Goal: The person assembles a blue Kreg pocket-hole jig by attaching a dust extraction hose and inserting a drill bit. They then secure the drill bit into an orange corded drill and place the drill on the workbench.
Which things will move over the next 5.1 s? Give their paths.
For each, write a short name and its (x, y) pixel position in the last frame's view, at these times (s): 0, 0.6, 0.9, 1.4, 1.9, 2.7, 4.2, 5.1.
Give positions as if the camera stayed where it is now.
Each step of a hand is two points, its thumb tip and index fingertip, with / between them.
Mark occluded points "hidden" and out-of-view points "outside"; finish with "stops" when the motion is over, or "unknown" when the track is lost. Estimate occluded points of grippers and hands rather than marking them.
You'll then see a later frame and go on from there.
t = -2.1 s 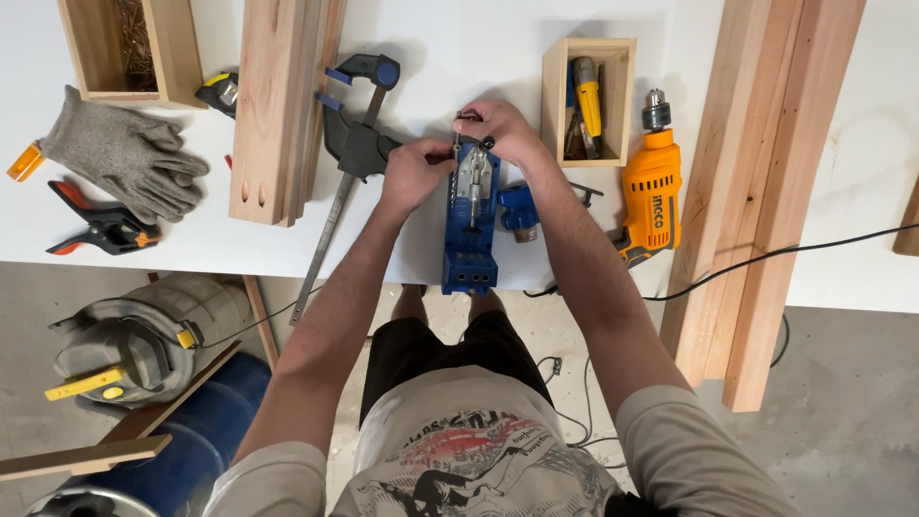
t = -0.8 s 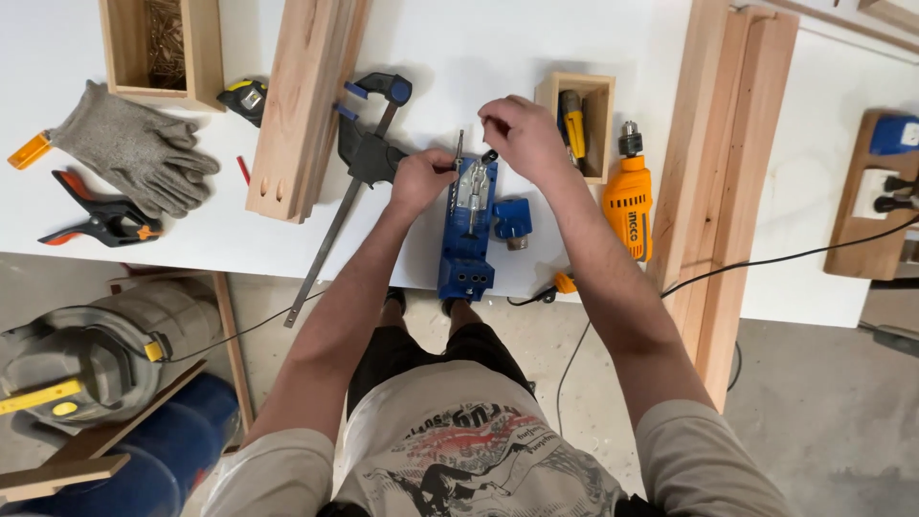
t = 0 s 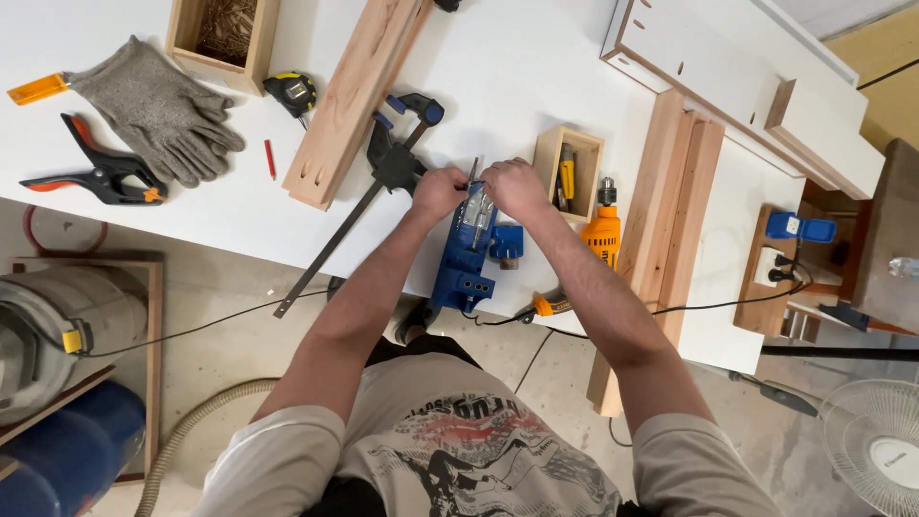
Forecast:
left hand: (471, 193)/(468, 180) (469, 196)/(466, 182) (469, 196)/(467, 183) (468, 198)/(466, 185) (495, 215)/(471, 183) (486, 209)/(465, 183) (478, 189)/(474, 182) (487, 172)/(474, 171)
right hand: (486, 182)/(486, 184) (482, 186)/(488, 192) (475, 183)/(486, 190) (478, 180)/(486, 184) (477, 181)/(485, 183) (473, 173)/(485, 179) (486, 284)/(491, 271) (486, 284)/(492, 272)

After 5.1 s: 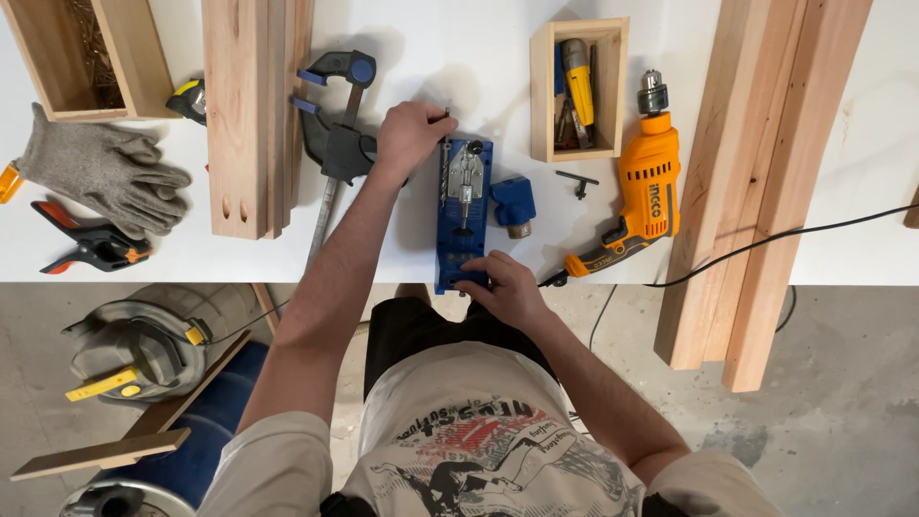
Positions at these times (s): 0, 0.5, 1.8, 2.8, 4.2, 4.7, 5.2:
steel stepped drill bit with stop collar: (444, 161) (444, 161) (455, 340) (432, 328) (343, 317) (380, 290) (524, 280)
small black hex key: hidden hidden (476, 378) (496, 322) (587, 89) hidden hidden
left hand: (453, 122)/(443, 120) (453, 119)/(441, 120) (487, 274)/(490, 276) (541, 186)/(486, 254) (352, 216)/(347, 274) (365, 189)/(376, 247) (572, 209)/(530, 238)
right hand: (459, 284)/(464, 267) (459, 280)/(466, 263) (491, 382)/(472, 377) (471, 341)/(500, 303) (578, 99)/(584, 100) (519, 247)/(512, 245) (517, 271)/(524, 251)

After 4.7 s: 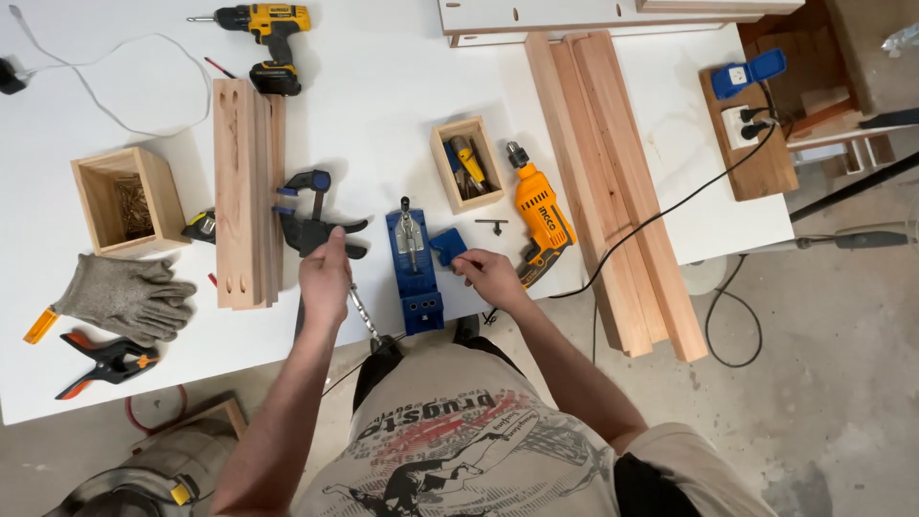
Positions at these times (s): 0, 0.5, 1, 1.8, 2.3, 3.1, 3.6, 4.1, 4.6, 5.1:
steel stepped drill bit with stop collar: (359, 307) (467, 277) (514, 267) (480, 320) (446, 322) (447, 305) (490, 298) (574, 197) (611, 241) (621, 255)
orange corded drill: (541, 211) (541, 211) (541, 211) (541, 211) (541, 211) (541, 211) (541, 211) (541, 211) (539, 217) (535, 333)
blue dust port attachment: (448, 246) (451, 244) (455, 242) (449, 337) (421, 333) (419, 319) hidden hidden hidden hidden
left hand: (336, 231)/(350, 272) (480, 213)/(462, 247) (464, 275)/(458, 231) (467, 367)/(421, 331) (420, 356)/(402, 327) (421, 340)/(401, 293) (480, 302)/(482, 299) (564, 224)/(554, 219) (565, 189)/(523, 183) (546, 353)/(562, 308)
right hand: (459, 259)/(455, 263) (459, 270)/(462, 258) (500, 247)/(498, 263) (461, 338)/(457, 318) (425, 352)/(431, 291) (433, 332)/(439, 282) (489, 284)/(481, 283) (560, 212)/(561, 208) (605, 248)/(595, 250) (616, 269)/(601, 264)

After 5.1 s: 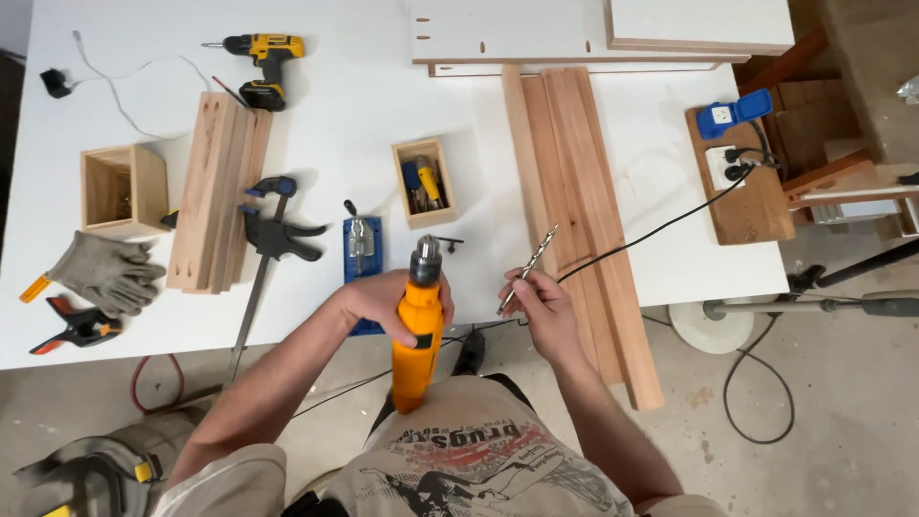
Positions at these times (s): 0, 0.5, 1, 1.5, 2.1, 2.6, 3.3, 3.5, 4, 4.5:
steel stepped drill bit with stop collar: (528, 269) (404, 445) (373, 489) (372, 489) (363, 483) (360, 483) (363, 482) (362, 478) (379, 430) (409, 377)
orange corded drill: (416, 333) outside outside (290, 512) (298, 504) (291, 506) (294, 506) (296, 505) (297, 500) (314, 482)
left hand: (417, 353)/(446, 311) outside/(329, 511) outside/(314, 508) (320, 511)/(323, 496) (329, 505)/(345, 482) (325, 498)/(345, 482) (326, 462)/(348, 484) (330, 477)/(348, 484) (334, 461)/(352, 471) (358, 425)/(374, 426)
right hand: (521, 281)/(509, 276) (379, 475)/(367, 447) (343, 516)/(331, 490) (335, 511)/(331, 485) (330, 512)/(320, 486) (322, 515)/(314, 491) (329, 512)/(320, 485) (330, 504)/(323, 480) (354, 461)/(349, 437) (389, 402)/(388, 386)

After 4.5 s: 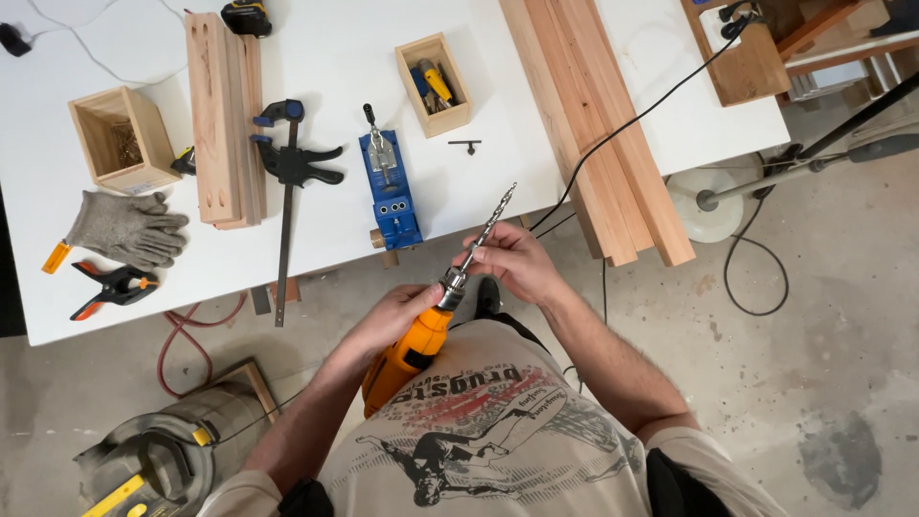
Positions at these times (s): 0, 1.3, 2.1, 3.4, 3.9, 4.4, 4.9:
steel stepped drill bit with stop collar: (487, 230) (316, 215) (389, 129) (446, 135) (419, 138) (404, 134) (432, 146)
orange corded drill: (411, 350) (400, 326) (453, 293) (448, 316) (439, 313) (434, 314) (443, 328)
black T-shaped chuck key: (467, 145) (438, 163) (507, 200) (458, 239) (457, 217) (467, 235) (459, 249)
left hand: (447, 282)/(452, 297) (370, 287)/(391, 287) (435, 221)/(451, 237) (453, 249)/(465, 260) (439, 251)/(447, 262) (435, 240)/(447, 260) (450, 262)/(467, 276)
right hand: (472, 256)/(467, 244) (433, 165)/(434, 172) (505, 216)/(502, 195) (461, 260)/(466, 246) (460, 220)/(461, 252) (465, 243)/(467, 230) (451, 256)/(448, 245)

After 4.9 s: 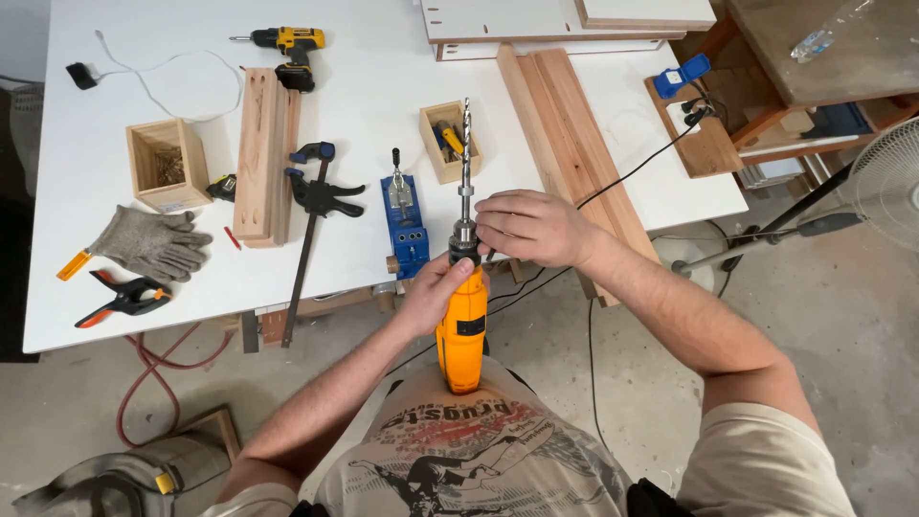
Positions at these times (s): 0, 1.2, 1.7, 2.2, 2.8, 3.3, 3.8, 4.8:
steel stepped drill bit with stop collar: (467, 159) (436, 173) (440, 180) (424, 163) (449, 160) (449, 165) (448, 159) (441, 91)
orange corded drill: (464, 320) (458, 330) (458, 337) (454, 319) (461, 322) (460, 326) (457, 324) (496, 214)
black T-shaped chuck key: (485, 244) (474, 256) (475, 256) (507, 243) (482, 241) (480, 248) (478, 244) (505, 178)
left hand: (475, 257)/(486, 276) (468, 276)/(480, 288) (456, 283)/(461, 301) (453, 258)/(463, 280) (468, 261)/(478, 280) (464, 269)/(478, 284) (463, 261)/(473, 279) (479, 158)/(489, 176)
right hand: (482, 243)/(480, 234) (468, 269)/(474, 255) (479, 256)/(481, 271) (507, 246)/(509, 238) (478, 250)/(479, 227) (478, 270)/(485, 239) (466, 271)/(479, 231) (509, 183)/(511, 180)

